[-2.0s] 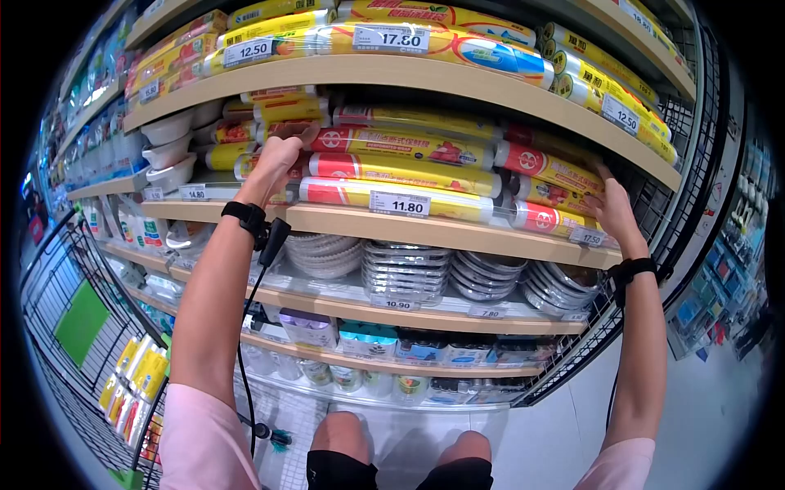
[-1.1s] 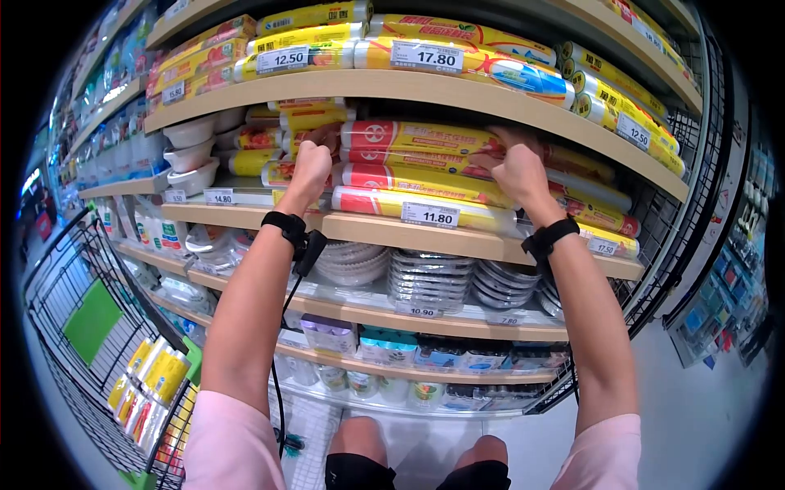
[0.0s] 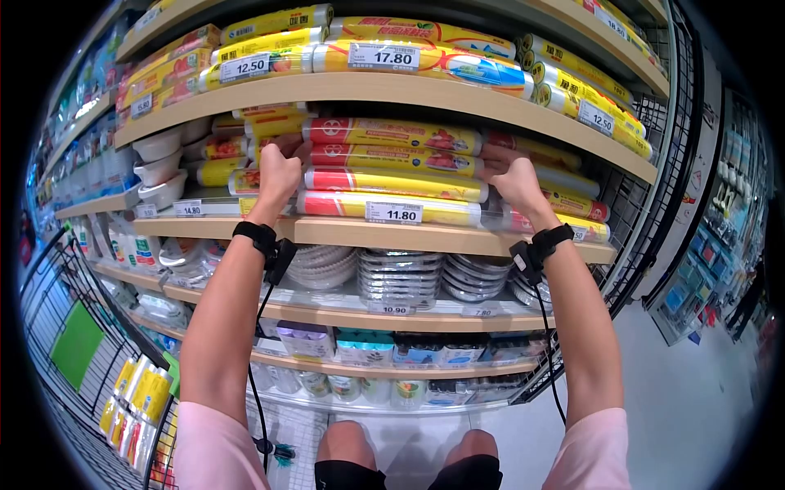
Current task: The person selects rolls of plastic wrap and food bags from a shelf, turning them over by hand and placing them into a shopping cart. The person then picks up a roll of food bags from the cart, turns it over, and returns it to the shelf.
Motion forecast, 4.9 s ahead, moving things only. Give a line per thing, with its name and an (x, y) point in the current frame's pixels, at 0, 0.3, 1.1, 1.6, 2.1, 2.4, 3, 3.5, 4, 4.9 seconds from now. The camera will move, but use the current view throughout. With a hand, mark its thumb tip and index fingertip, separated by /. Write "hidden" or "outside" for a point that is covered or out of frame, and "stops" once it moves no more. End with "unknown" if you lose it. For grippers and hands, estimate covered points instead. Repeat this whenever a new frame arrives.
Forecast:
left hand: (305, 148)/(306, 138) (300, 157)/(306, 141) (299, 162)/(303, 149) (310, 152)/(307, 145) (319, 155)/(299, 147) (325, 155)/(307, 145) (295, 148)/(295, 161) (334, 162)/(306, 143) (325, 153)/(302, 141) (297, 138)/(300, 141)
right hand: (479, 173)/(478, 152) (488, 178)/(487, 153) (497, 184)/(484, 151) (498, 189)/(482, 151) (491, 166)/(482, 149) (487, 154)/(482, 140) (493, 157)/(487, 145) (475, 151)/(481, 148) (477, 159)/(477, 156) (466, 156)/(477, 137)

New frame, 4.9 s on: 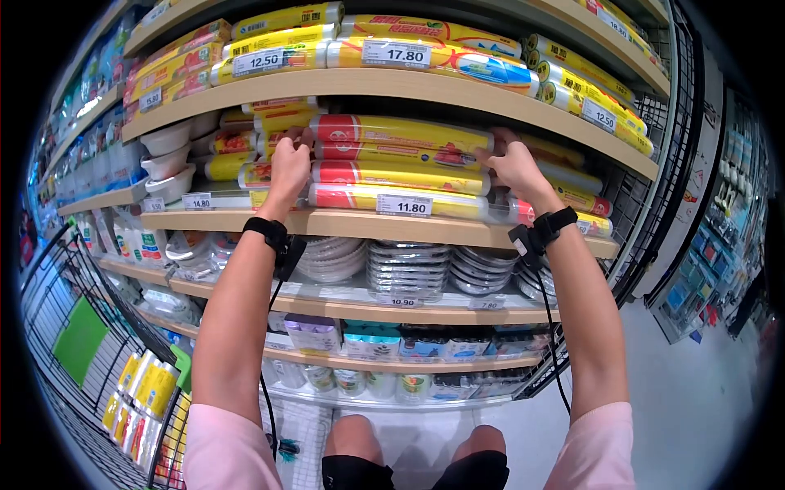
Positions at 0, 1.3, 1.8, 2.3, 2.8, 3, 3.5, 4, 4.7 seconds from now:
yellow plastic wrap roll with red end: (404, 132) (410, 128) (410, 129) (410, 130) (411, 130) (412, 129) (462, 135) (536, 156) (535, 159)
left hand: (308, 132)/(311, 135) (328, 154)/(317, 131) (322, 140)/(319, 138) (307, 147)/(317, 145) (329, 146)/(314, 138) (327, 147)/(313, 139) (326, 146)/(313, 137) stops
right hand: (473, 151)/(484, 133) (475, 140)/(486, 129) (472, 142)/(486, 128) (479, 142)/(487, 129) (477, 144)/(486, 130) (476, 146)/(487, 127) (525, 155)/(536, 137) (587, 185)/(589, 166) (578, 196)/(585, 171)

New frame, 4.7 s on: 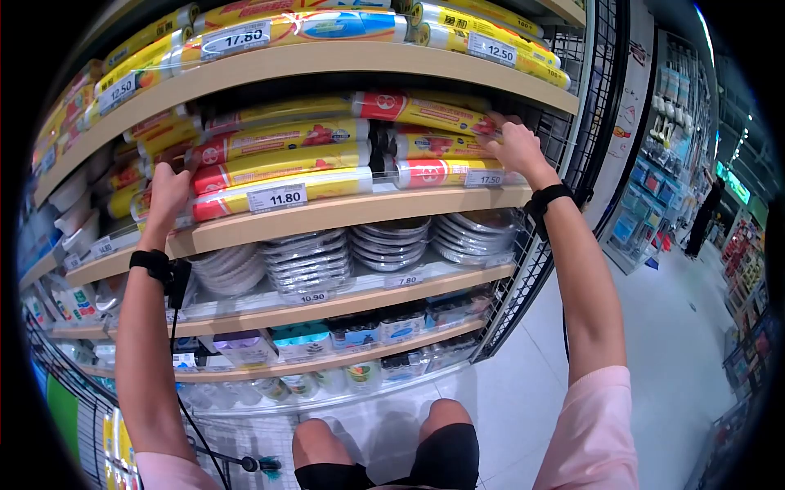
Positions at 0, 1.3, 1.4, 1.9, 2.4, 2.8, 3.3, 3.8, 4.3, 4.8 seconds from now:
yellow plastic wrap roll with red end: (428, 113) (435, 125) (427, 144) (426, 149) (472, 123) (465, 118) (462, 123) (454, 121) (462, 125) (462, 125)
yellow plastic wrap roll with red end: (277, 138) (273, 149) (294, 151) (298, 154) (284, 137) (287, 136) (284, 136) (286, 149) stops
left hand: (195, 154)/(190, 151) (254, 183)/(199, 132) (279, 178)/(223, 122) (274, 184)/(227, 132) (213, 163)/(189, 155) (215, 160)/(193, 154) (214, 159)/(192, 153) (202, 168)/(191, 172) (163, 164)/(152, 159) (87, 422)/(83, 418)
right hand: (485, 143)/(490, 116) (445, 143)/(442, 102) (430, 152)/(421, 106) (426, 154)/(410, 108) (492, 147)/(487, 113) (480, 135)/(476, 108) (484, 134)/(472, 113) (475, 136)/(472, 116) (285, 239)/(255, 205) (157, 385)/(134, 376)

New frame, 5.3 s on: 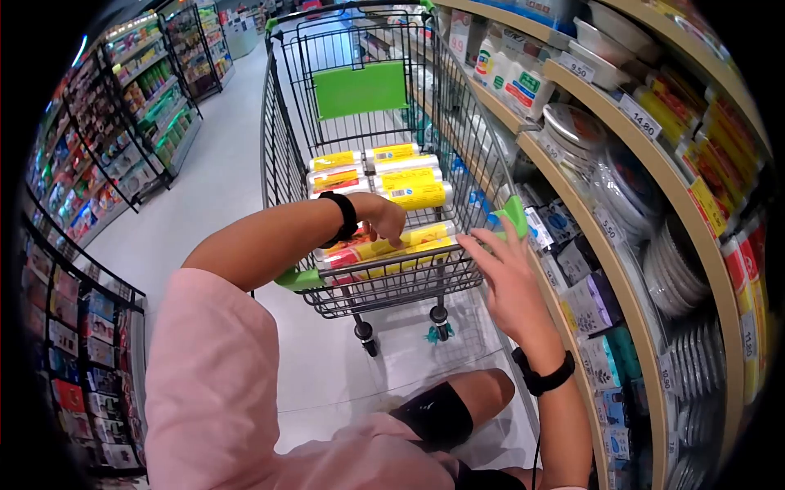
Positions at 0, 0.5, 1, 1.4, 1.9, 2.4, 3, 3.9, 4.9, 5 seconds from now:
yellow plastic wrap roll with red end: (395, 261) (395, 273) (414, 171) (518, 129) (742, 300) (741, 388) hidden hidden hidden hidden
left hand: (402, 251)/(390, 239) (403, 278)/(394, 248) (420, 202)/(418, 175) (524, 171)/(522, 137) (762, 283)/(740, 274) unknown
right hand: (492, 274)/(464, 240) (472, 283)/(456, 255) (464, 296)/(458, 264) (457, 305)/(459, 262) (654, 364)/(657, 323) (687, 418)/(710, 373) unknown

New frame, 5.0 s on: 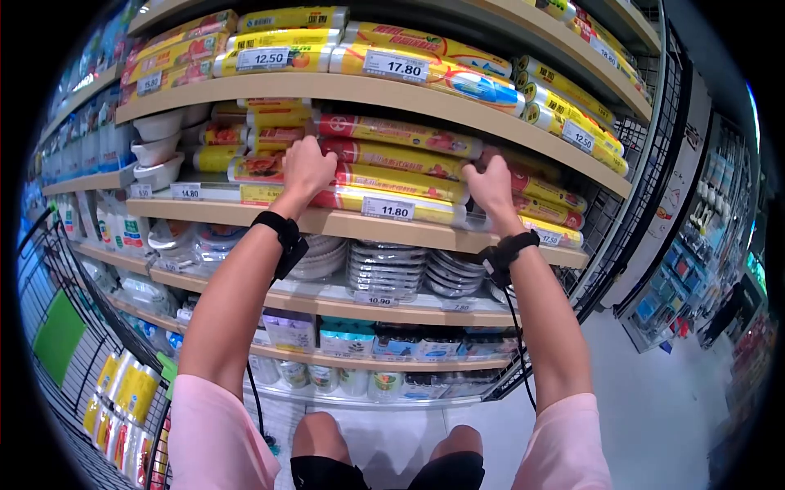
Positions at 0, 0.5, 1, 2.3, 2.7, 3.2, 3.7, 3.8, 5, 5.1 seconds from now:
yellow plastic wrap roll with red end: (161, 447) (161, 447) (161, 447) (161, 447) (161, 446) (145, 419) (106, 342) (129, 332) (451, 236) (463, 234)
left hand: (331, 150)/(315, 152) (335, 159)/(316, 139) (321, 148)/(301, 140) (119, 348)/(111, 348) (164, 441)/(156, 444) (154, 421)/(145, 415) (116, 341)/(101, 321) (138, 326)/(126, 300) (336, 235)/(323, 205) (373, 245)/(353, 203)
right hand: (467, 165)/(485, 158) (462, 183)/(472, 161) (465, 195)/(463, 182) (357, 263)/(362, 234) (184, 406)/(149, 385) (183, 410)/(161, 399) (169, 404)/(144, 351) (157, 385)/(143, 308) (522, 243)/(524, 225) (532, 241)/(527, 228)

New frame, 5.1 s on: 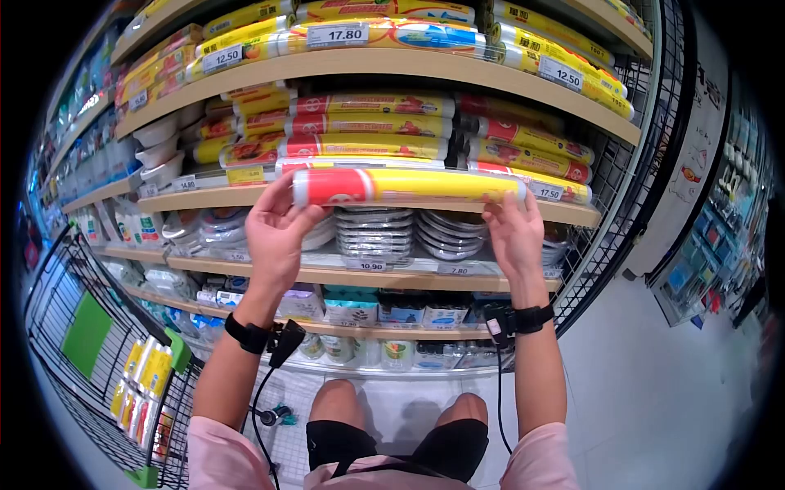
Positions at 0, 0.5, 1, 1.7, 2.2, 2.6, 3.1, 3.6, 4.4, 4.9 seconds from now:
yellow plastic wrap roll with red end: (411, 186) (501, 225) (434, 155) (376, 145) (371, 83) stops
short white and yellow food bag roll: (152, 432) (152, 432) (152, 432) (152, 432) (152, 432) (152, 432) (152, 432) (152, 432) (155, 417) (169, 429)
left hand: (317, 206)/(300, 170) (483, 266)/(466, 197) (333, 160)/(321, 130) (283, 147)/(282, 143) (306, 117)/(300, 118) (324, 116)/(301, 87) (228, 212)/(232, 182) (138, 388)/(129, 376) (166, 422)/(158, 416) (184, 440)/(175, 426)
right hand: (510, 191)/(509, 179) (524, 199)/(511, 181) (547, 182)/(538, 165) (476, 160)/(485, 144) (432, 106)/(459, 85) (428, 117)/(452, 92) (334, 166)/(332, 151) (181, 386)/(162, 364) (180, 373)/(180, 371) (184, 375)/(181, 373)

